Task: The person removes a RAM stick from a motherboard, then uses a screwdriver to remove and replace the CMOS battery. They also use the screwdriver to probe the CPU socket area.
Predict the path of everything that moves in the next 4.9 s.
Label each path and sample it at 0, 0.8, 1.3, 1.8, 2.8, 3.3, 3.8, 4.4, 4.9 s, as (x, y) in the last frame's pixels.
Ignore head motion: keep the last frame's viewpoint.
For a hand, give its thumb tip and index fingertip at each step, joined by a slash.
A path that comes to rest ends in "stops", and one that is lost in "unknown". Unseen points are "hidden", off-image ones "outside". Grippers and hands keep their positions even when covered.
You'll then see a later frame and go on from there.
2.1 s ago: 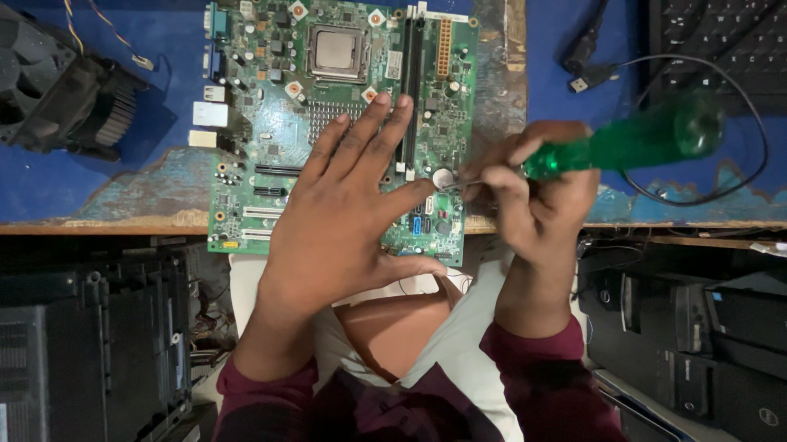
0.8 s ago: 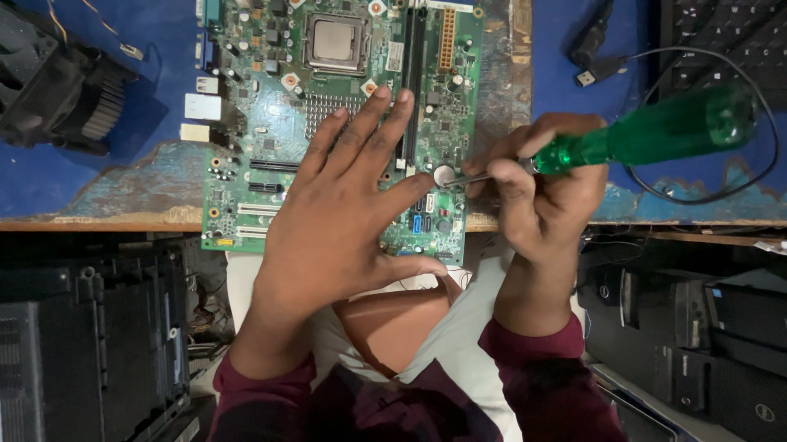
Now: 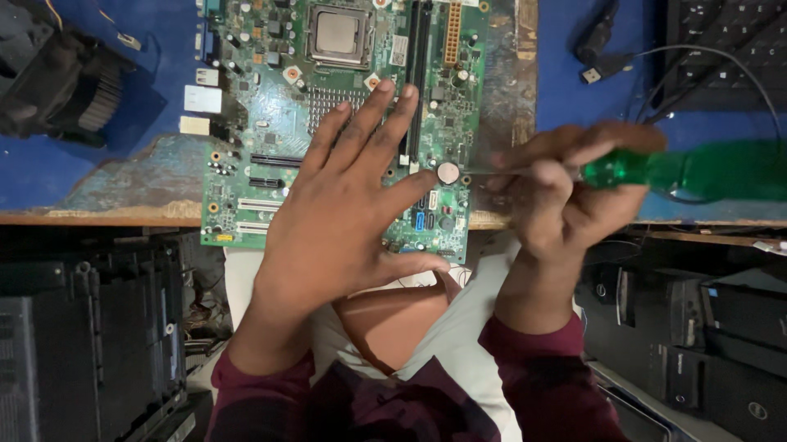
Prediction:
green-handled screwdriver: (627, 168) (619, 124) (625, 118) (647, 114) (644, 124) (538, 132) (530, 118) stops
left hand: (445, 273)/(434, 177) (447, 276)/(435, 180) (447, 274)/(437, 180) (445, 279)/(435, 180) (446, 282)/(443, 168) (430, 198)/(456, 155) (427, 201)/(447, 157) (424, 199)/(427, 139) (425, 198)/(429, 141)
right hand: (547, 154)/(566, 140) (530, 127)/(555, 125) (539, 124)/(568, 116) (575, 111)/(593, 102) (567, 124)/(584, 108) (557, 122)/(536, 96) (442, 204)/(456, 149) (432, 206)/(469, 167) (436, 194)/(451, 162)

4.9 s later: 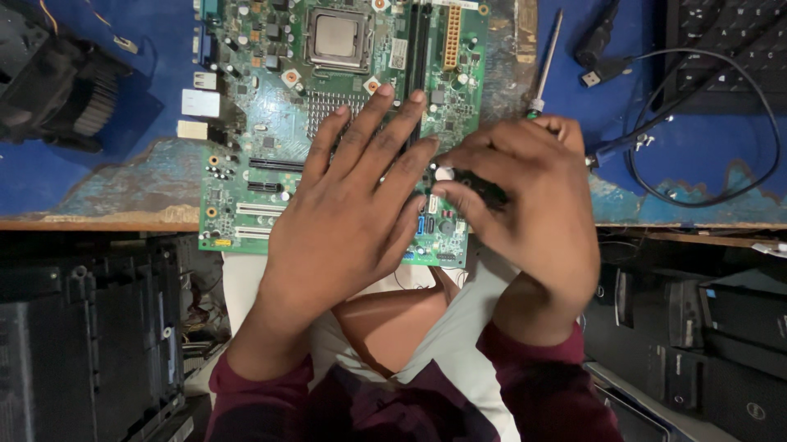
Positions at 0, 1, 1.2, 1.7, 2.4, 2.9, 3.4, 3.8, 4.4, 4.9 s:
silver coin cell battery: (444, 174) (428, 196) (427, 191) (421, 199) (419, 194) (416, 194) (415, 193) (413, 198) (415, 195) (454, 206)
left hand: (423, 197)/(426, 140) (421, 208)/(400, 202) (408, 199)/(404, 191) (416, 222)/(403, 188) (410, 206)/(395, 199) (408, 194)/(392, 194) (405, 199)/(398, 190) (403, 204)/(399, 187) (413, 211)/(396, 186) (399, 194)/(396, 179)
right hand: (433, 193)/(449, 162) (466, 194)/(478, 207) (459, 184)/(485, 196) (438, 186)/(479, 191) (438, 186)/(477, 197) (427, 192)/(475, 196) (423, 192)/(480, 197) (424, 190)/(487, 199) (425, 190)/(488, 199) (578, 376)/(589, 374)

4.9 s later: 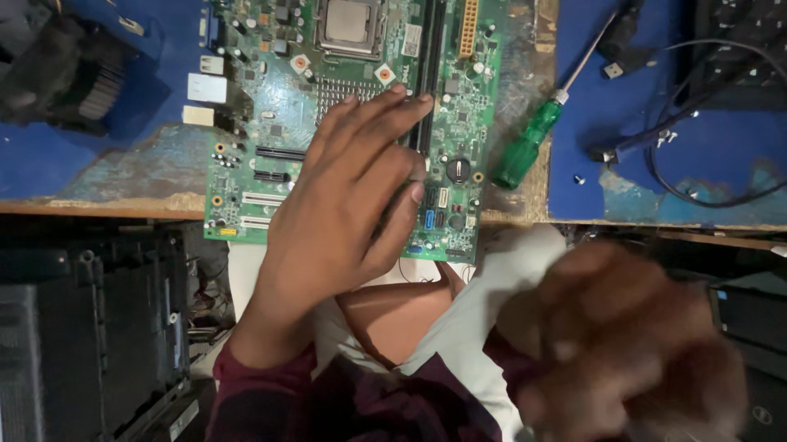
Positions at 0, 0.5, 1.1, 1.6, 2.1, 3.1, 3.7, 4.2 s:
silver coin cell battery: (470, 203) (518, 217) (482, 148) (464, 171) (458, 173) (458, 170) stops
left hand: (413, 189)/(410, 173) (420, 191)/(419, 170) (417, 191)/(413, 169) (419, 191)/(416, 170) (419, 191)/(416, 170) (429, 203)/(440, 180) (435, 199)/(445, 179) (435, 197)/(449, 175)
right hand: (598, 389)/(607, 385) (582, 172)/(574, 176) (486, 141)/(484, 117) (477, 178)/(468, 155) (472, 195)/(469, 169) (475, 191)/(472, 171) (494, 182)/(483, 184) (491, 180)/(474, 179)

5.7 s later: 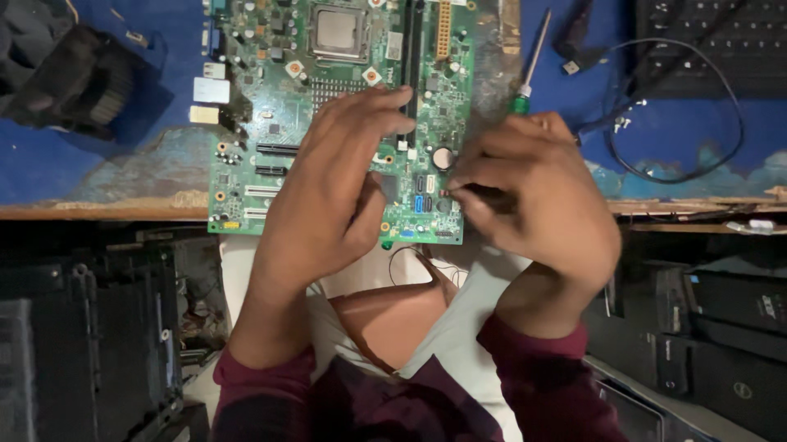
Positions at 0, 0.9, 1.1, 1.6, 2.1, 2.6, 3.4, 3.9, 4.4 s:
left hand: (367, 179)/(402, 120) (369, 182)/(402, 131) (368, 182)/(401, 133) (400, 185)/(411, 154) (398, 186)/(411, 156) (396, 186)/(411, 160) (395, 187)/(410, 159) (394, 190)/(407, 161) (395, 194)/(410, 163)
right hand: (460, 203)/(456, 186) (456, 208)/(452, 193) (462, 204)/(460, 186) (459, 214)/(450, 191) (462, 213)/(449, 191) (467, 207)/(449, 200) (448, 205)/(448, 187) (440, 210)/(447, 194) (445, 214)/(448, 192)

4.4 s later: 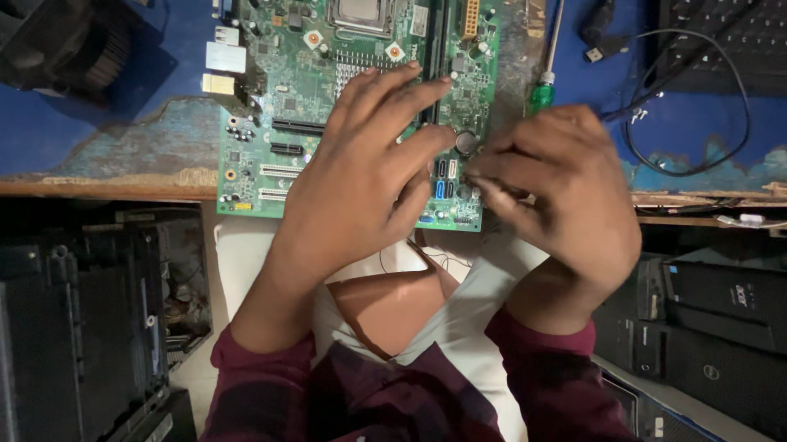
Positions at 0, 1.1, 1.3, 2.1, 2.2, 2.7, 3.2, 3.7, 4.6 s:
right hand: (474, 192)/(478, 170) (469, 183)/(468, 168) (472, 184)/(469, 166) (484, 186)/(474, 166) (482, 185)/(472, 166) (482, 193)/(468, 170) (472, 189)/(468, 173) (521, 192)/(477, 181) (480, 196)/(489, 177)

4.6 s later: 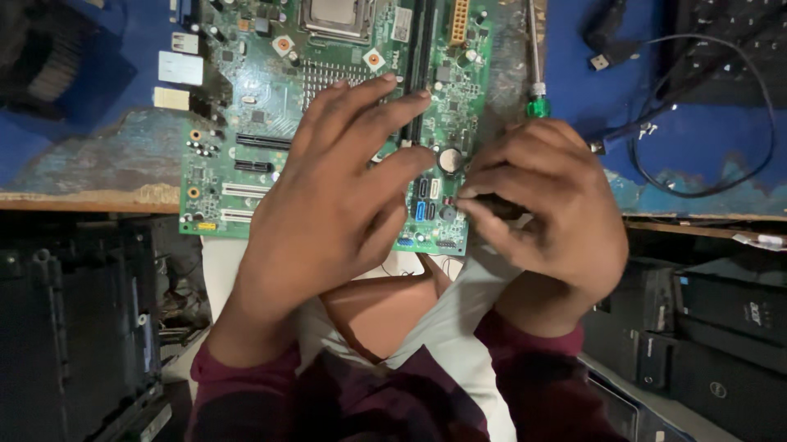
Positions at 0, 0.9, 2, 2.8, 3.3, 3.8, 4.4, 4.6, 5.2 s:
right hand: (462, 210)/(472, 191) (476, 215)/(458, 199) (472, 216)/(450, 189) (472, 219)/(452, 196) (470, 221)/(448, 195) (475, 213)/(467, 186) (487, 203)/(465, 196) (490, 203)/(470, 200) (490, 211)/(469, 200)

